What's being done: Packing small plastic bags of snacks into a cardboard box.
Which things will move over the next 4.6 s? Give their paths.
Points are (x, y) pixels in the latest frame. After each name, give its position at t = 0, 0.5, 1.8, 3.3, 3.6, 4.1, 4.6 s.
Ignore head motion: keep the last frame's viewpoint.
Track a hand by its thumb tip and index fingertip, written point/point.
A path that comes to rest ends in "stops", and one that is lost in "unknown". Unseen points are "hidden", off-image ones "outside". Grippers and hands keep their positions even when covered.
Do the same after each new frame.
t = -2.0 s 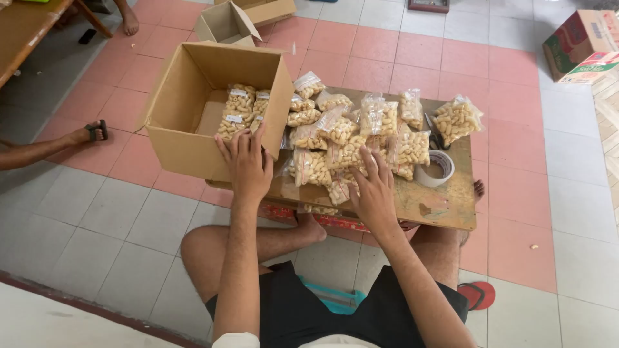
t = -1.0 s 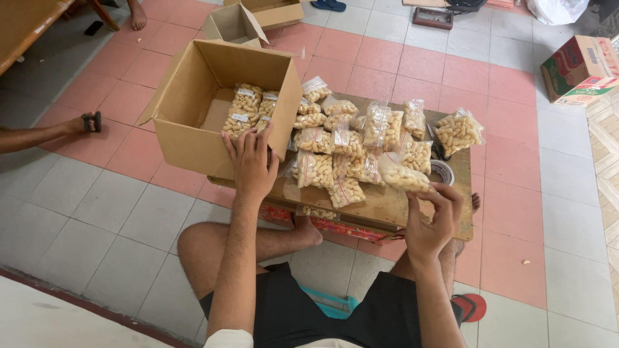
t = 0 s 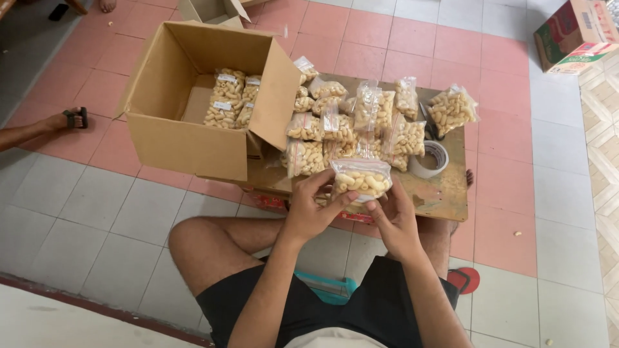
small clear bag of snacks: (361, 181) (353, 187) (316, 209) (313, 186) (311, 181) (167, 72) (187, 79)
left hand: (356, 195)/(344, 182) (352, 194)/(350, 183) (298, 200)/(300, 223) (322, 212)/(293, 166) (321, 200)/(291, 164) (173, 75)/(142, 56) (181, 76)/(167, 61)
right hand: (365, 198)/(371, 168) (358, 197)/(359, 181) (333, 198)/(343, 185) (331, 208)/(336, 165) (343, 204)/(346, 156) (435, 176)/(426, 167) (430, 177)/(423, 173)

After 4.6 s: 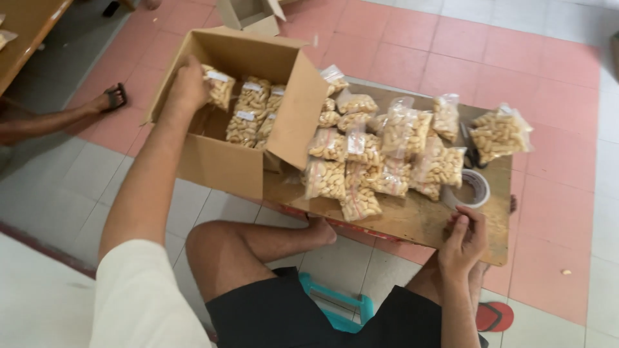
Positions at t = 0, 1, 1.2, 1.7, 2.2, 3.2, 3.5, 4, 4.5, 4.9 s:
large open cardboard box: (236, 108) (236, 108) (236, 108) (226, 106) (224, 107) (225, 107) (224, 107) (227, 107) (232, 115) (232, 115)
small clear bag of snacks: (215, 86) (229, 89) stops
small clear bag of snacks: (406, 132) (406, 132) (406, 132) (406, 132) (422, 173) (423, 271) (409, 264) (398, 262) (373, 273) (379, 264)
left hand: (209, 83)/(197, 68) (230, 96)/(224, 93) (241, 100)/(232, 97) (279, 143)/(264, 158) (277, 143)/(263, 159) (281, 137)/(261, 157) (281, 136)/(263, 158) (282, 137)/(268, 154) (353, 281)/(355, 237) (362, 265)/(358, 238)
right hand: (467, 216)/(459, 209) (467, 214)/(455, 208) (464, 215)/(452, 211) (381, 175)/(389, 150) (407, 179)/(422, 179) (445, 276)/(437, 273) (406, 280)/(428, 257) (388, 287)/(425, 248) (362, 300)/(372, 274) (373, 283)/(383, 257)

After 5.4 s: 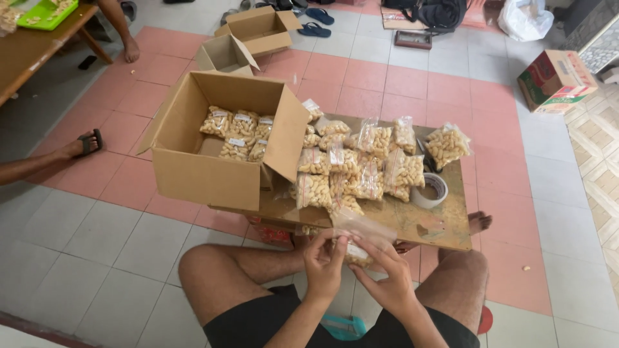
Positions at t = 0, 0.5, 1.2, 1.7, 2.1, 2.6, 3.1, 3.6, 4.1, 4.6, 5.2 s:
small clear bag of snacks: (359, 243) (349, 246) (363, 212) (336, 209) (244, 165) (197, 126) (208, 149) (208, 145) (207, 139) stops
left hand: (344, 238)/(348, 237) (328, 235)/(336, 246) (327, 237)/(316, 206) (329, 226)/(313, 201) (233, 176)/(217, 155) (188, 131)/(182, 112) (198, 136)/(199, 136) (209, 140)/(194, 137) (254, 135)/(241, 143) (266, 159)/(252, 162) (263, 158)/(250, 160)
right hand: (351, 265)/(355, 237) (340, 262)/(346, 237) (360, 230)/(377, 202) (343, 227)/(360, 191) (398, 215)/(402, 204) (433, 212)/(435, 211) (435, 215)/(436, 215) (435, 215)/(434, 214) (431, 215)/(431, 214) (411, 213)/(412, 208) (404, 184)/(403, 159)

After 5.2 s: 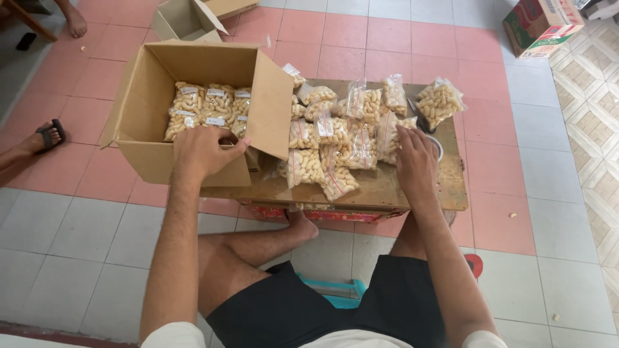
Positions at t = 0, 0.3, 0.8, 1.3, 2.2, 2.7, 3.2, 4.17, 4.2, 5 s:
small clear bag of snacks: (396, 135) (397, 142) (404, 160) (404, 160) (407, 163) (428, 168) (418, 192) (383, 229) (382, 228) (371, 216)
left hand: (247, 141)/(233, 144) (246, 143)/(232, 145) (246, 143)/(231, 145) (248, 144)/(232, 144) (248, 144)/(232, 146) (247, 144)/(232, 148) (248, 140)/(229, 133) (361, 233)/(358, 209) (367, 236)/(364, 210) (360, 222)/(359, 211)
right hand: (400, 152)/(398, 126) (410, 152)/(409, 139) (404, 180)/(408, 154) (403, 182)/(411, 155) (405, 180)/(412, 158) (418, 183)/(440, 163) (409, 211)/(416, 195) (390, 243)/(391, 218) (387, 243)/(389, 217) (376, 234)/(375, 205)

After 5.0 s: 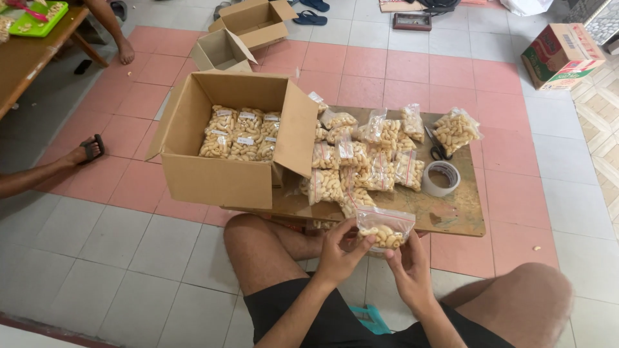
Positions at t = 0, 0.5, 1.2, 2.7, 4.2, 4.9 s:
large open cardboard box: (234, 138) (234, 138) (234, 138) (234, 138) (237, 130) (231, 122)
small clear bag of snacks: (384, 230) (377, 237) (358, 237) (328, 252) (208, 129) (202, 168)
left hand: (374, 235)/(373, 225) (365, 244)/(367, 239) (344, 232)/(346, 231) (325, 240)/(324, 221) (215, 167)/(223, 175) (219, 166)/(223, 170)
right hand: (389, 248)/(389, 221) (385, 243)/(379, 234) (373, 232)/(367, 232) (331, 267)/(333, 244) (213, 134)/(208, 117) (204, 161)/(201, 158)

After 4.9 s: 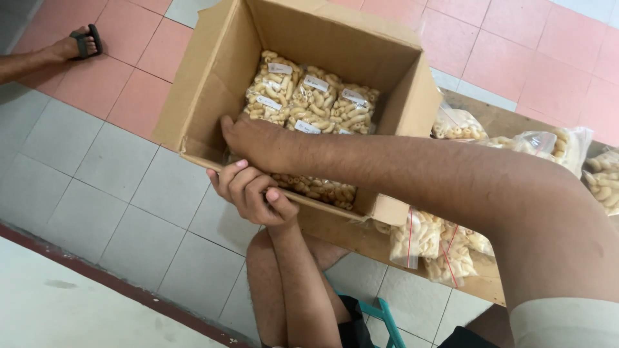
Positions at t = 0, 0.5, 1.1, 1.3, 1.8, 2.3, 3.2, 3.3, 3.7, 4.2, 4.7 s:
large open cardboard box: (300, 111) (301, 119) (309, 129) (317, 134) (333, 146) (333, 148) (334, 150) (334, 150) (332, 149) (338, 151) (338, 150)
left hand: (276, 197)/(274, 185) (276, 193)/(277, 182) (275, 182)/(271, 173) (274, 179)/(272, 171) (273, 191)/(267, 182) unknown
right hand: (241, 146)/(236, 137) (252, 135)/(255, 138) (361, 187)/(344, 167) (517, 284)/(500, 266) outside/(610, 308) unknown

